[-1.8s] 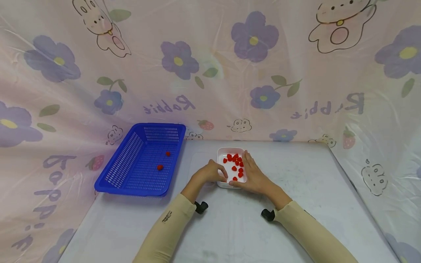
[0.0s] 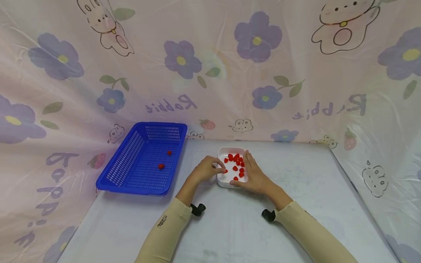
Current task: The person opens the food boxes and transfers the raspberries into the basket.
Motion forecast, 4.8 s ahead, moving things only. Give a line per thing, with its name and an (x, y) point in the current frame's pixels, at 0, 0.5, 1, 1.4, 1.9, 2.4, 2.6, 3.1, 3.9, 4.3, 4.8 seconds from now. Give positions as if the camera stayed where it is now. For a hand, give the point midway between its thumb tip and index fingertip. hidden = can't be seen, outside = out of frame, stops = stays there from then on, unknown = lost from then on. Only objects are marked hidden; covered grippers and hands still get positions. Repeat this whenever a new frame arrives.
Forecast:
small red raspberry: (226, 171) (218, 163) (205, 155) (191, 152) (174, 151) (169, 173) stops
left hand: (228, 172) (219, 164) (206, 155) (190, 152) (173, 150) (165, 151) (169, 151) (190, 154) (223, 168) (233, 171) (237, 177)

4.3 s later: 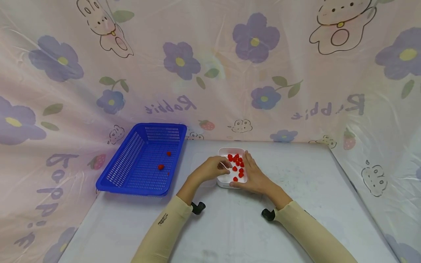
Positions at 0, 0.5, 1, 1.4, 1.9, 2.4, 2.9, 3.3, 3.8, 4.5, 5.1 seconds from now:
small red raspberry: (236, 179) (236, 179) (236, 179) (235, 179) (236, 177) (233, 168) (215, 159) (197, 154) (175, 155) hidden hidden
left hand: (232, 172) (236, 177) (237, 180) (238, 182) (238, 179) (234, 168) (216, 159) (198, 154) (176, 153) (170, 154) (193, 154)

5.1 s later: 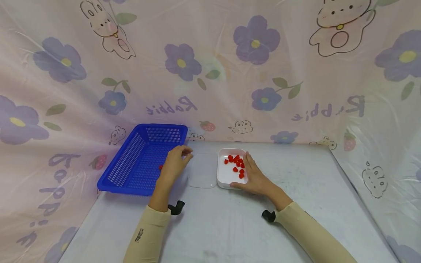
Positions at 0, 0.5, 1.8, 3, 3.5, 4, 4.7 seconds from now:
small red raspberry: (235, 169) (235, 169) (235, 169) (236, 170) (236, 168) (232, 164) (218, 155)
left hand: (193, 154) (219, 163) (238, 169) (237, 171) (238, 170) (233, 166) (218, 156)

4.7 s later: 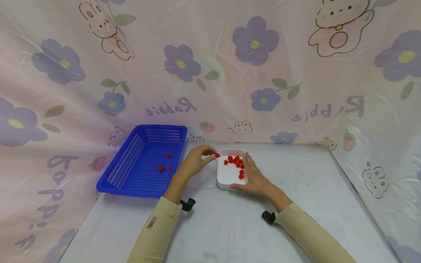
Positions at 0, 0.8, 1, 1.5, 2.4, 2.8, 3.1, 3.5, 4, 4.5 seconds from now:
small red raspberry: (217, 156) (187, 147) (178, 147) (169, 150) (163, 166) (160, 174) stops
left hand: (218, 156) (186, 149) (178, 149) (167, 152) (194, 152) (213, 156) (226, 162) (233, 169) (241, 174) (241, 176)

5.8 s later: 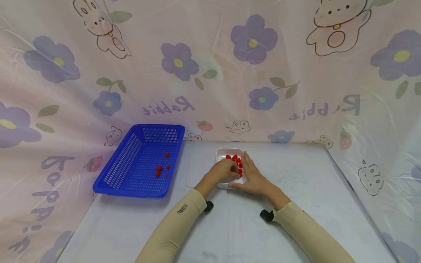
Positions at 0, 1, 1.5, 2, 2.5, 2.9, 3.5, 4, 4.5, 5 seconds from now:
small red raspberry: (239, 175) (230, 164) (218, 159) (203, 152) (185, 149) (173, 150) hidden hidden (164, 169) (164, 169)
left hand: (240, 177) (230, 166) (218, 161) (204, 154) (185, 152) (172, 153) (166, 153) (178, 151) (200, 154) (222, 162)

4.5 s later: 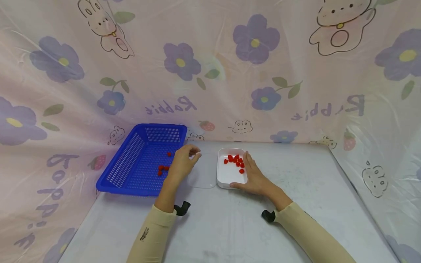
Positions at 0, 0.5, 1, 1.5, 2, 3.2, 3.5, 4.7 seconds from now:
small red raspberry: (241, 171) (241, 171) (241, 171) (241, 171) (241, 171) (241, 169) (239, 167) (214, 153)
left hand: (202, 154) (223, 162) (236, 167) (242, 169) (243, 170) (243, 170) (241, 168) (215, 153)

